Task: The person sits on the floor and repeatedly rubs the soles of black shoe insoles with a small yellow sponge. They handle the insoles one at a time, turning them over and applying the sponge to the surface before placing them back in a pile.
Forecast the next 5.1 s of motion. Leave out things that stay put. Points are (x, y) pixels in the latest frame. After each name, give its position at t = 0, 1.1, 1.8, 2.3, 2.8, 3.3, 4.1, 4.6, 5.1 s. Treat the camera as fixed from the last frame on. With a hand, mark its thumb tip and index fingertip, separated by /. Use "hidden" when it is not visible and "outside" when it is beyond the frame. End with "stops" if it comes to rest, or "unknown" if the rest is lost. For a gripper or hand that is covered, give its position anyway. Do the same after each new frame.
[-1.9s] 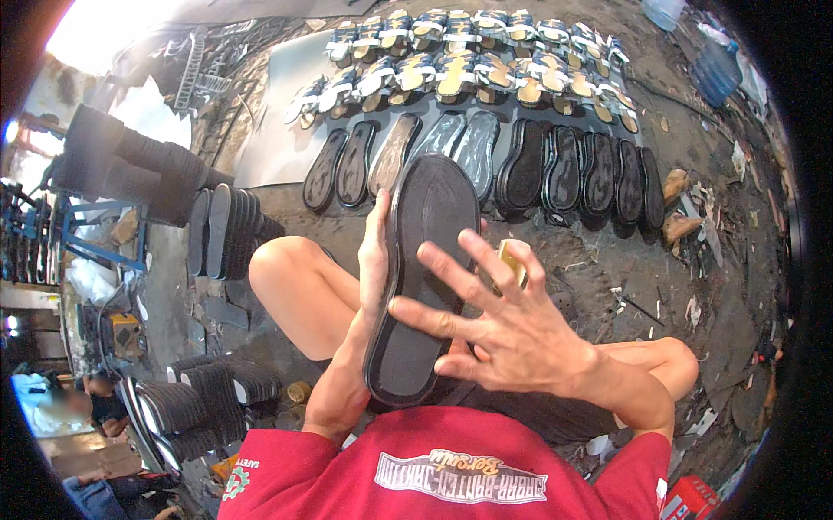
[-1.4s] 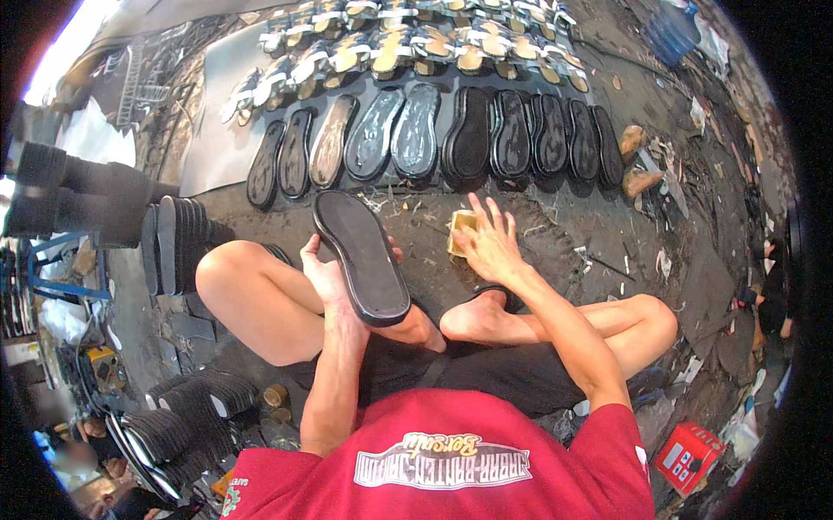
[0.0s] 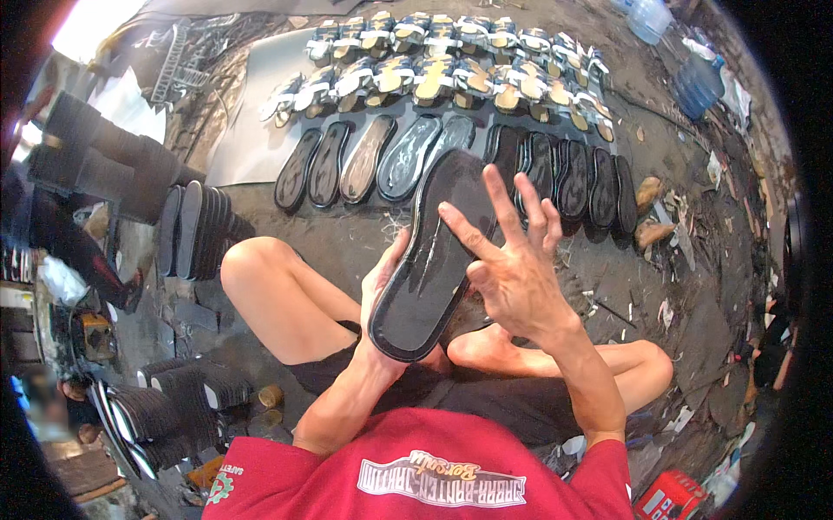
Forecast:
black shoe sole pair: (436, 256) (431, 262) (448, 303) (439, 263) (424, 290) (431, 304) (410, 323) (402, 313) (363, 259)
left hand: (392, 236)/(432, 226) (409, 240)/(444, 229) (423, 316)/(463, 265) (386, 256)/(404, 204) (365, 250)/(383, 194) (384, 232)/(410, 192) (386, 225)/(432, 220) (378, 214)/(426, 197) (305, 214)/(369, 199)
right hand: (466, 271)/(452, 217) (437, 319)/(410, 277) (437, 356)/(401, 335) (423, 311)/(460, 198) (411, 293)/(412, 216) (419, 280)/(416, 213) (431, 292)/(414, 235) (434, 326)/(406, 265) (485, 261)/(489, 255)

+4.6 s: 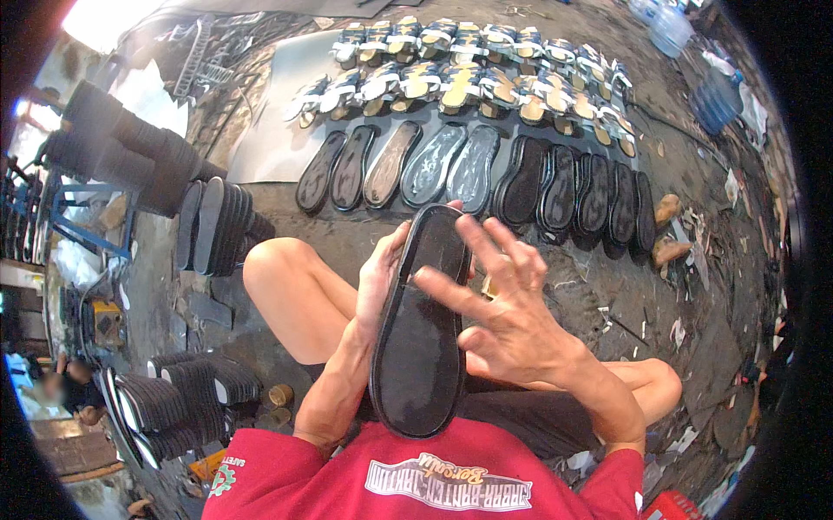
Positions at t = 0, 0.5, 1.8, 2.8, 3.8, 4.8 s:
black shoe sole pair: (422, 321) (385, 265) (442, 286) (448, 293) stops
left hand: (403, 222)/(451, 207) (329, 217)/(393, 206) (393, 260)/(446, 252) (414, 255)/(461, 255) (413, 259)/(448, 250) (420, 250)/(454, 245)
right hand: (455, 336)/(430, 275) (504, 272)/(508, 266) (459, 308)/(467, 253) unknown

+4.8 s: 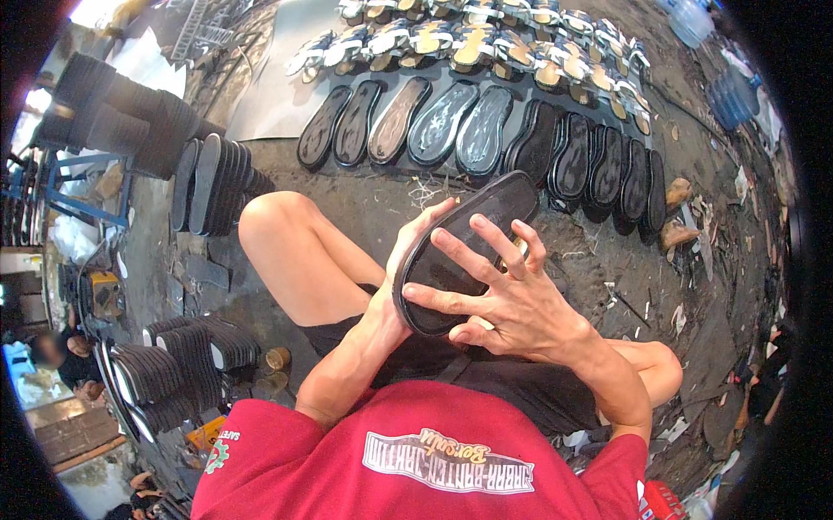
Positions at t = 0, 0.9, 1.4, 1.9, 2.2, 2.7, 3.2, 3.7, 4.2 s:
black shoe sole pair: (461, 253) (450, 229) (418, 216) (423, 215) (449, 226) (441, 221) (446, 215) (475, 125) (487, 127)
left hand: (430, 205)/(466, 202) (407, 197)/(443, 189) (378, 190)/(439, 180) (389, 188)/(454, 182) (395, 198)/(449, 188) (406, 191)/(454, 189) (409, 188)/(454, 180) (455, 110)/(475, 116) (478, 125)/(476, 106)
right hand: (444, 335)/(413, 298) (457, 291)/(445, 243) (493, 254)/(503, 240) (559, 220)/(526, 197) (468, 279)/(470, 221) (446, 311)/(434, 257) (460, 298)/(451, 259) (642, 248)/(625, 233) (645, 251)/(643, 235)

